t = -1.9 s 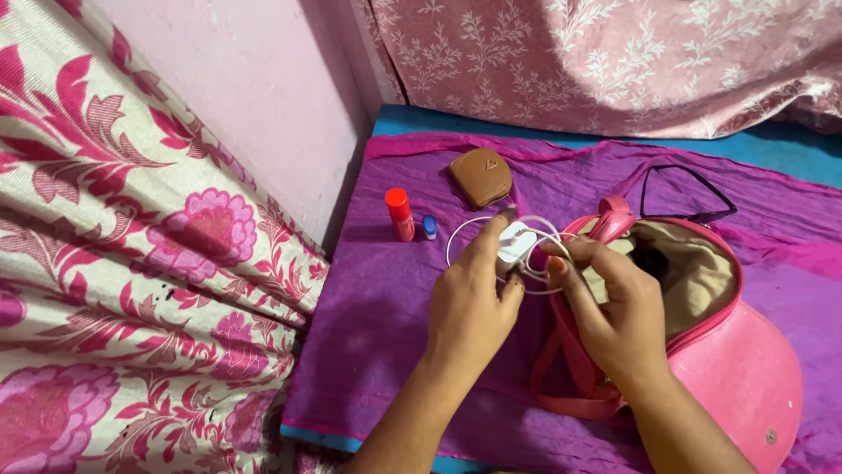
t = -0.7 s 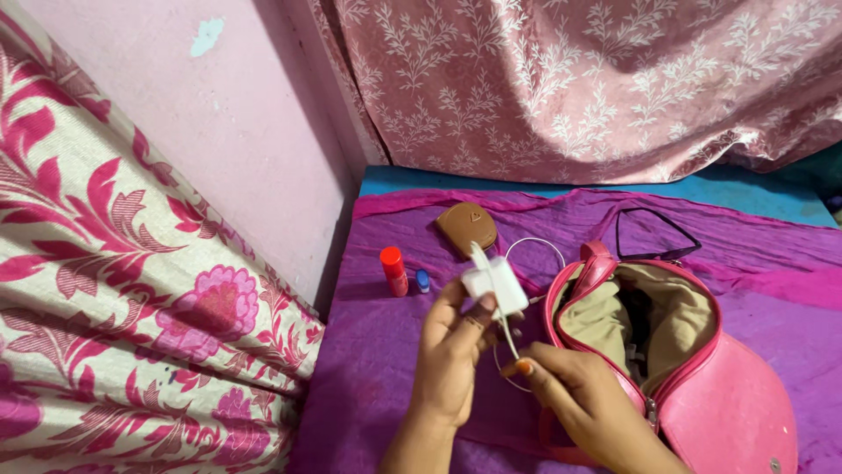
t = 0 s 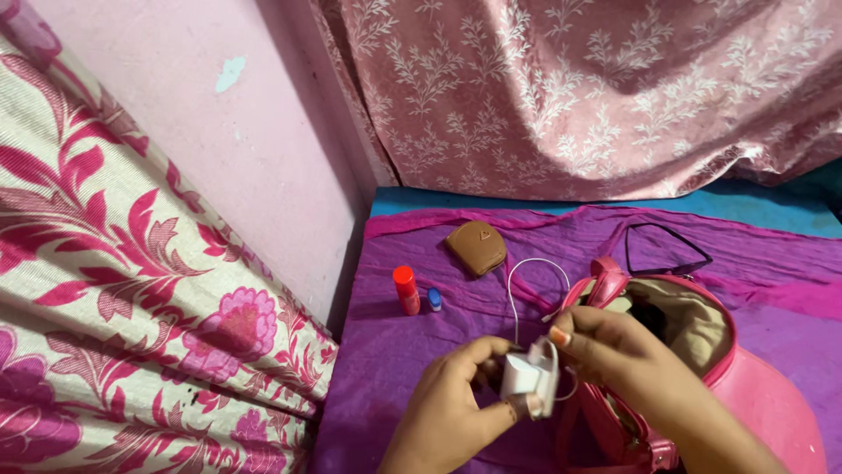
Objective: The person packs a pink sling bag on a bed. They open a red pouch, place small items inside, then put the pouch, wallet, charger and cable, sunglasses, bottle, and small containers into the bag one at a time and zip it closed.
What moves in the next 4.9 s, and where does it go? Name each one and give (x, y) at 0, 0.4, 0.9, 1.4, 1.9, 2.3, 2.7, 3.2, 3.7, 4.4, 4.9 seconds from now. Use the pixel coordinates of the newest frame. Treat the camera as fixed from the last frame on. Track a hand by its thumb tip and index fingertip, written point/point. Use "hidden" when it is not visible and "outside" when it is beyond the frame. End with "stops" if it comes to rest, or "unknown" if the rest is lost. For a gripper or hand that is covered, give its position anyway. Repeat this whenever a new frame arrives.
white charger with cable: (530, 379) (507, 337) (542, 398) (509, 350) (552, 421) (511, 359) (531, 362) (538, 431) (517, 378) (535, 435) (511, 378)
left hand: (532, 405)/(513, 358) (508, 348)/(502, 331) (538, 421)/(527, 384) (515, 365)/(503, 344) (547, 438)/(550, 402) (510, 376)/(487, 340) (510, 363)/(514, 352) (528, 452)/(526, 404) (515, 393)/(498, 365) (526, 440)/(534, 423) (513, 402)/(491, 364)
right hand: (558, 334)/(556, 349) (557, 422)/(527, 376) (578, 357)/(567, 358) (550, 417)/(542, 390) (566, 393)/(556, 399) (569, 414)/(547, 370) (546, 417)/(534, 427) (574, 397)/(564, 383) (567, 442)/(557, 413) (568, 415)/(558, 402) (546, 431)/(542, 399)

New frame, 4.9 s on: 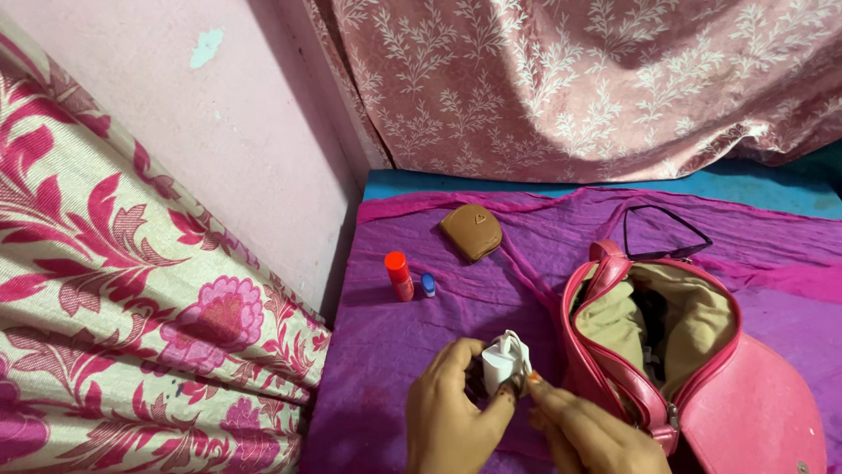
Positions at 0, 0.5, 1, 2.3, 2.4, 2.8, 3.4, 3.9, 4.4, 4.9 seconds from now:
white charger with cable: (505, 363) (534, 369) (579, 397) (706, 406) (683, 411) (657, 402) hidden hidden hidden hidden
pink sling bag: (668, 355) (668, 355) (668, 355) (664, 366) (662, 367) (664, 358) (665, 359) (670, 364) (672, 358) (621, 345)
left hand: (507, 387)/(485, 350) (525, 382)/(527, 343) (541, 418)/(542, 339) outside outside (670, 461)/(651, 458) (660, 471)/(642, 456) (681, 473)/(662, 458) (671, 450)/(657, 454) (584, 436)/(561, 407)
right hand: (540, 416)/(536, 385) (566, 420)/(573, 411) (603, 443)/(593, 371) (760, 419)/(707, 397) (722, 426)/(648, 402) (681, 403)/(644, 367) (657, 436)/(631, 402) (641, 425)/(636, 420) (650, 427)/(639, 422) (593, 280)/(600, 273)

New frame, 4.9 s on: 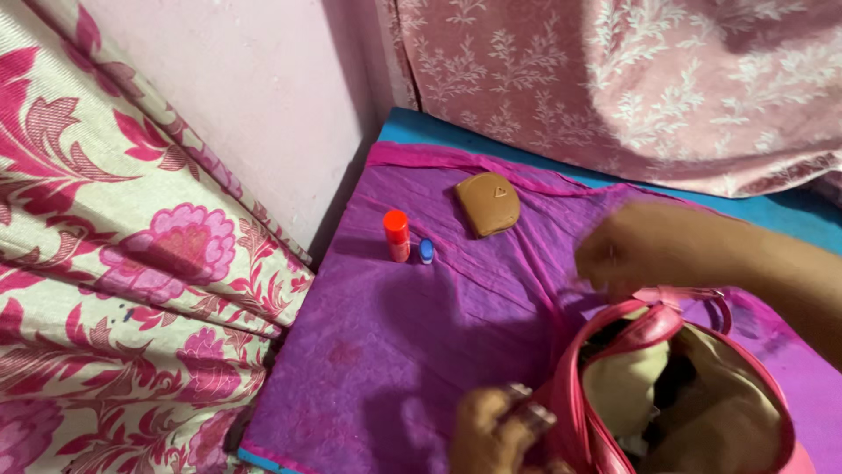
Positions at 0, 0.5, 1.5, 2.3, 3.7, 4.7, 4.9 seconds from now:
pink sling bag: (671, 395) (671, 395) (680, 429) (629, 406) (604, 394) (613, 320) (570, 343)
brown wallet: (487, 204) (485, 208) (679, 431) (624, 460) (611, 416) hidden hidden
left hand: (547, 437)/(533, 406) (461, 395)/(447, 364) (612, 397)/(608, 376) (634, 330)/(646, 341) (538, 381)/(543, 360) (624, 384)/(648, 372) (578, 412)/(601, 400)
right hand: (605, 288)/(615, 281) (472, 225)/(511, 185) (709, 437)/(660, 396) (641, 457)/(614, 454) (674, 424)/(678, 405) (673, 367)/(690, 379) (618, 402)/(623, 400)

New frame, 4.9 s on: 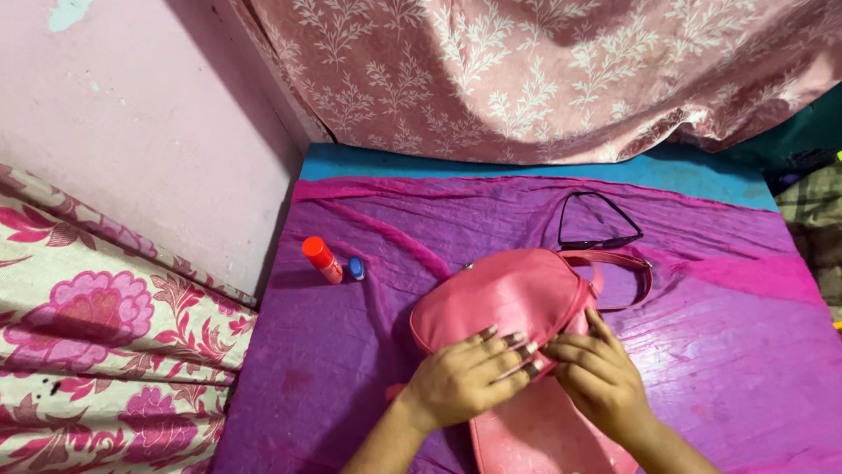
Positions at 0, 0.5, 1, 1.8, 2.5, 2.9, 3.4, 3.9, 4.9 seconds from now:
pink sling bag: (507, 323) (507, 328) (517, 319) (524, 317) (514, 312) (510, 314) stops
red bottle: (322, 261) (322, 261) (322, 261) (612, 379) (511, 352) hidden hidden hidden hidden
small jar with blue lid: (357, 269) (357, 269) (357, 269) (357, 269) (357, 269) (357, 269) (357, 269) (378, 265) (439, 382)
left hand: (514, 382)/(531, 366) (519, 428)/(530, 408) (347, 263)/(307, 249) (496, 365)/(502, 313) (479, 331)/(503, 296) (474, 373)/(500, 334) (456, 398)/(477, 357) (391, 269)/(377, 255) (473, 371)/(470, 332)
right hand: (557, 365)/(559, 362) (569, 412)/(559, 400) (579, 416)/(581, 408) (628, 401)/(656, 367) (529, 366)/(531, 343) (539, 359)/(549, 349) (548, 376)/(550, 366) (631, 448)/(628, 433) (552, 419)/(547, 398)

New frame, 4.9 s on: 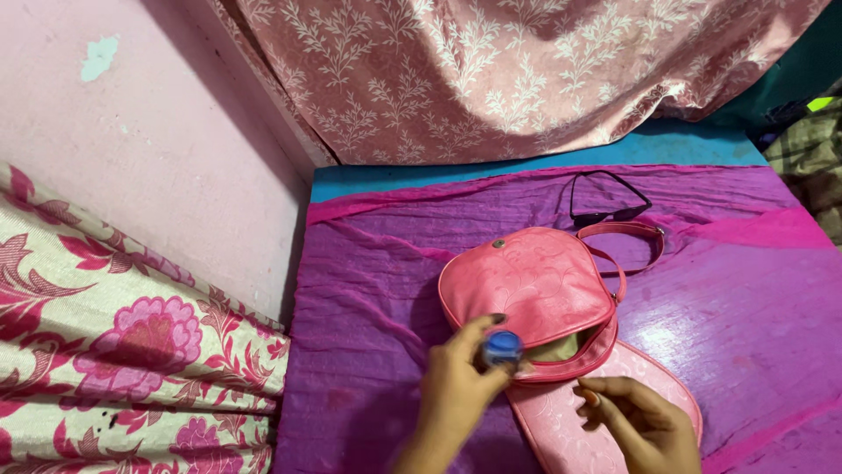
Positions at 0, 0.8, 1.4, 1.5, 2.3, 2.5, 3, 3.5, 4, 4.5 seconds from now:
pink sling bag: (530, 303) (535, 301) (532, 307) (534, 308) (539, 284) (539, 274) (536, 270) (541, 306) (518, 288) (511, 283)
small jar with blue lid: (501, 350) (598, 340) (571, 295) (565, 286) (531, 229) (531, 229) (531, 229) (531, 229) hidden hidden
left hand: (511, 360)/(501, 323) (534, 340)/(537, 285) (513, 355)/(544, 318) (517, 370)/(549, 331) (520, 357)/(525, 315) (517, 301)/(513, 245) (459, 260)/(459, 280) (465, 310)/(462, 310) (490, 300)/(467, 290) (447, 309)/(452, 276)
right hand: (595, 400)/(585, 380) (621, 339)/(614, 328) (610, 324)/(614, 313) (612, 329)/(618, 318) (590, 299)/(585, 321) (570, 245)/(563, 262) (576, 221)/(575, 236) (567, 255)/(564, 272) (559, 345)/(549, 293) (664, 309)/(632, 286)

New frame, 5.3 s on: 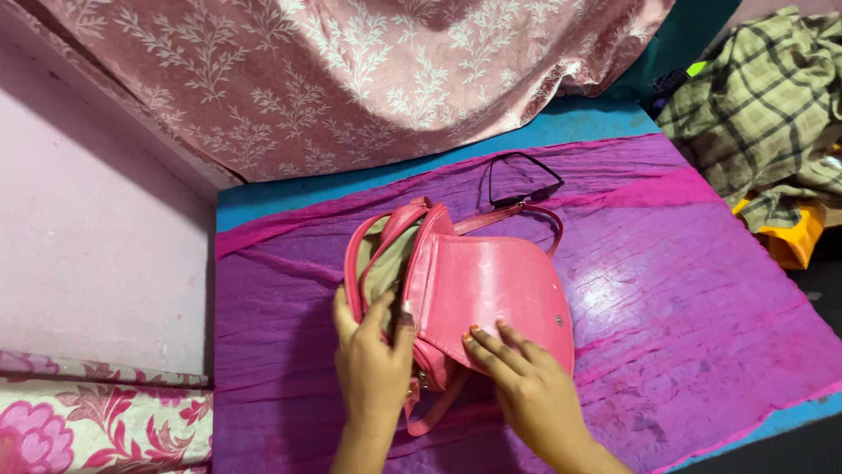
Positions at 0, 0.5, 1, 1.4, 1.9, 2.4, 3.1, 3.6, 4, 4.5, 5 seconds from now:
pink sling bag: (428, 292) (439, 292) (449, 289) (443, 299) (433, 295) (427, 310) (427, 310) (427, 310) (427, 310) (427, 310) (444, 306)
black sunglasses: (524, 184) (524, 184) (524, 184) (524, 184) (520, 184) (549, 143) (476, 340) (436, 324) (502, 293) (466, 306) (459, 249)
left hand: (402, 312)/(386, 293) (384, 325)/(364, 295) (398, 302)/(363, 276) (426, 290)/(409, 284) (404, 312)/(378, 291) (393, 306)/(372, 331) (427, 332)/(421, 297) (452, 302)/(450, 274) (381, 298)/(366, 257) (435, 325)/(426, 289) (434, 310)/(401, 277)
right hand: (501, 378)/(473, 341) (556, 361)/(527, 310) (499, 305)/(493, 311) (463, 293)/(461, 303) (539, 203)/(532, 183) (580, 159)/(574, 151) (514, 317)/(499, 298) (467, 302)/(468, 239) (521, 291)/(527, 246) (524, 291)/(533, 243) (452, 207)/(448, 188)

